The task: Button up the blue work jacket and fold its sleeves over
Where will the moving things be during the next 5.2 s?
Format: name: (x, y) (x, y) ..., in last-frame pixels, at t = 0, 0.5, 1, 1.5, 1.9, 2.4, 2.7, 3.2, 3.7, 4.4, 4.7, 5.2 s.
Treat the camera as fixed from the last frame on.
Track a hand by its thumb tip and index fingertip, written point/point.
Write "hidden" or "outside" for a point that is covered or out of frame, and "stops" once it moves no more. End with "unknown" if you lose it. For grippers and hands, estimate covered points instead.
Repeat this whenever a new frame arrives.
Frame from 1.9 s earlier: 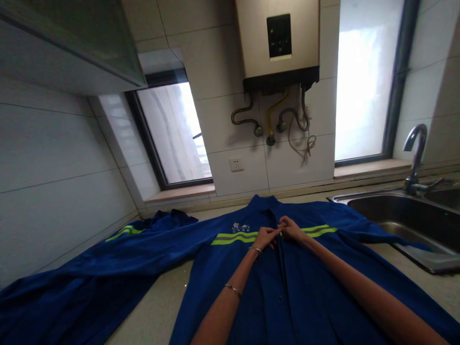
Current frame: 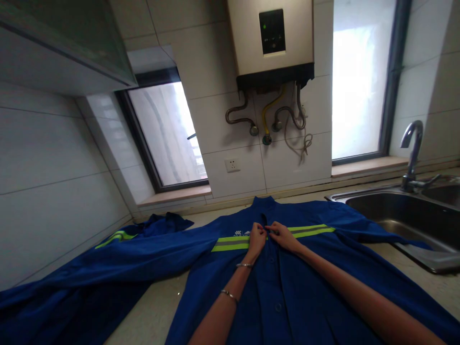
left hand: (264, 233)/(264, 228) (265, 233)/(263, 231) (267, 232)/(263, 230) (268, 234)/(263, 230) (267, 234)/(263, 230) (271, 232)/(264, 228) (269, 230)/(263, 228) (268, 230)/(264, 227) (267, 230)/(262, 227) (273, 232)/(267, 228) (264, 228)/(264, 224) (265, 227)/(262, 217)
right hand: (271, 234)/(265, 228) (272, 233)/(270, 228) (273, 235)/(273, 228) (275, 234)/(273, 225) (274, 231)/(271, 230) (274, 230)/(274, 232) (274, 229)/(273, 231) (273, 229)/(272, 231) (274, 229)/(273, 230) (272, 232)/(271, 232) (280, 220)/(277, 220) (279, 224)/(278, 217)

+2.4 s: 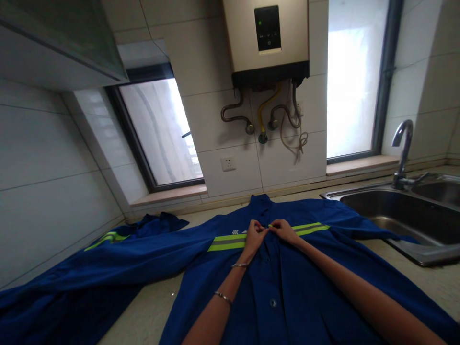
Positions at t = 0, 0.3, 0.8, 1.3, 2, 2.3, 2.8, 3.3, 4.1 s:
blue work jacket: (270, 265) (270, 265) (270, 265) (270, 265) (270, 265) (269, 264) (268, 260) (271, 271) (279, 294)
left hand: (266, 230)/(260, 226) (264, 228)/(259, 226) (264, 228)/(260, 225) (263, 228)/(257, 225) (269, 231)/(263, 226) (260, 227)/(260, 222) (261, 225)/(258, 216) (264, 253)/(266, 254) (281, 269)/(281, 277)
right hand: (270, 228)/(269, 230) (269, 227)/(268, 229) (269, 227)/(268, 229) (269, 227)/(269, 228) (268, 230)/(267, 230) (276, 218)/(273, 219) (275, 222)/(274, 215) (279, 259)/(271, 244) outside

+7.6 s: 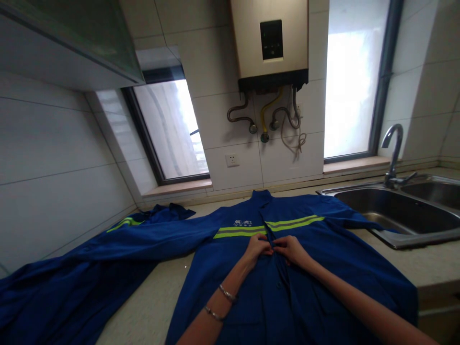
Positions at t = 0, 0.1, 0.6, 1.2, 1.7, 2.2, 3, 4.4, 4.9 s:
blue work jacket: (273, 259) (273, 259) (273, 260) (273, 258) (272, 257) (273, 259) (268, 246) (277, 265) (278, 265)
left hand: (272, 248)/(268, 239) (273, 248)/(268, 239) (275, 247)/(265, 237) (275, 243)/(264, 236) (275, 245)/(271, 237) (266, 236)/(267, 233) (262, 221)/(259, 213) (281, 274)/(281, 270) (281, 276)/(281, 266)
right hand: (274, 249)/(271, 245) (274, 249)/(271, 246) (280, 248)/(274, 243) (280, 247)/(277, 245) (278, 245)/(273, 241) (281, 234)/(278, 232) (273, 218)/(272, 212) (303, 274)/(295, 280) (309, 330)/(319, 336)

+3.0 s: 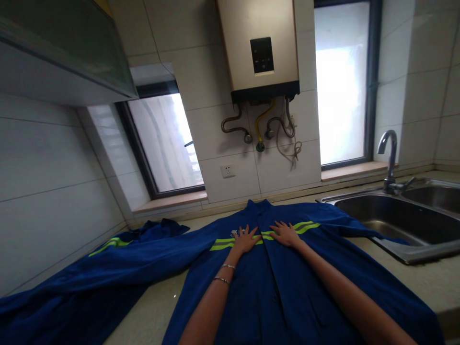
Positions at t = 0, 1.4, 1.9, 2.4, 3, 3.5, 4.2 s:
blue work jacket: (268, 265) (279, 293) stops
left hand: (261, 236)/(257, 228) (284, 303)/(284, 299) (284, 307)/(284, 293) (286, 300)/(290, 309) (280, 320)/(280, 323) (282, 308)/(289, 306) (275, 304)/(278, 303)
right hand: (272, 233)/(272, 226) (310, 304)/(300, 312) outside (293, 336)/(290, 323) (303, 316)/(289, 298) (298, 317)/(280, 303) (293, 309)/(279, 297)

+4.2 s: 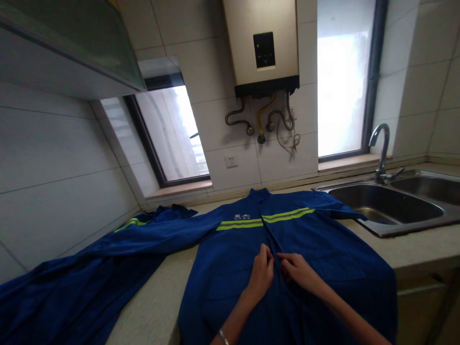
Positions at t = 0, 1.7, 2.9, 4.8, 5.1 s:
left hand: (269, 259)/(272, 258) (275, 256)/(264, 251) (270, 237)/(265, 225) (270, 291)/(276, 286) (276, 303)/(271, 287)
right hand: (282, 261)/(273, 256) (279, 264)/(279, 261) (277, 278)/(274, 266) unknown

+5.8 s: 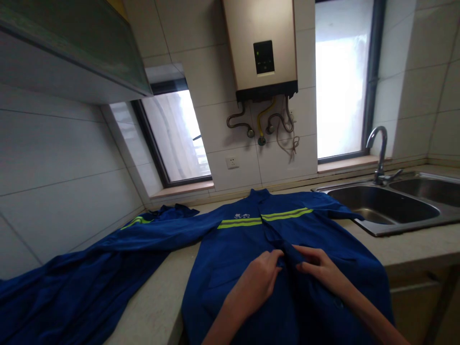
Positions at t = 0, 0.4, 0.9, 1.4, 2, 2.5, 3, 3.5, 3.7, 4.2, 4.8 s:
left hand: (277, 271)/(288, 263) (281, 266)/(279, 265) (273, 267)/(276, 260) (279, 264)/(273, 258) (278, 266)/(276, 269) (278, 265)/(275, 266) (280, 264)/(274, 258) (278, 261)/(266, 252) (277, 265)/(266, 254) (279, 263)/(269, 254) (281, 269)/(274, 258)
right hand: (298, 267)/(286, 250) (296, 276)/(281, 264) (294, 274)/(278, 262) (297, 278)/(280, 262) (291, 265)/(285, 270) (286, 264)/(282, 268) (288, 269)/(278, 265) (288, 269)/(280, 265) (288, 271)/(280, 267) (289, 276)/(278, 273) (293, 279)/(282, 275)

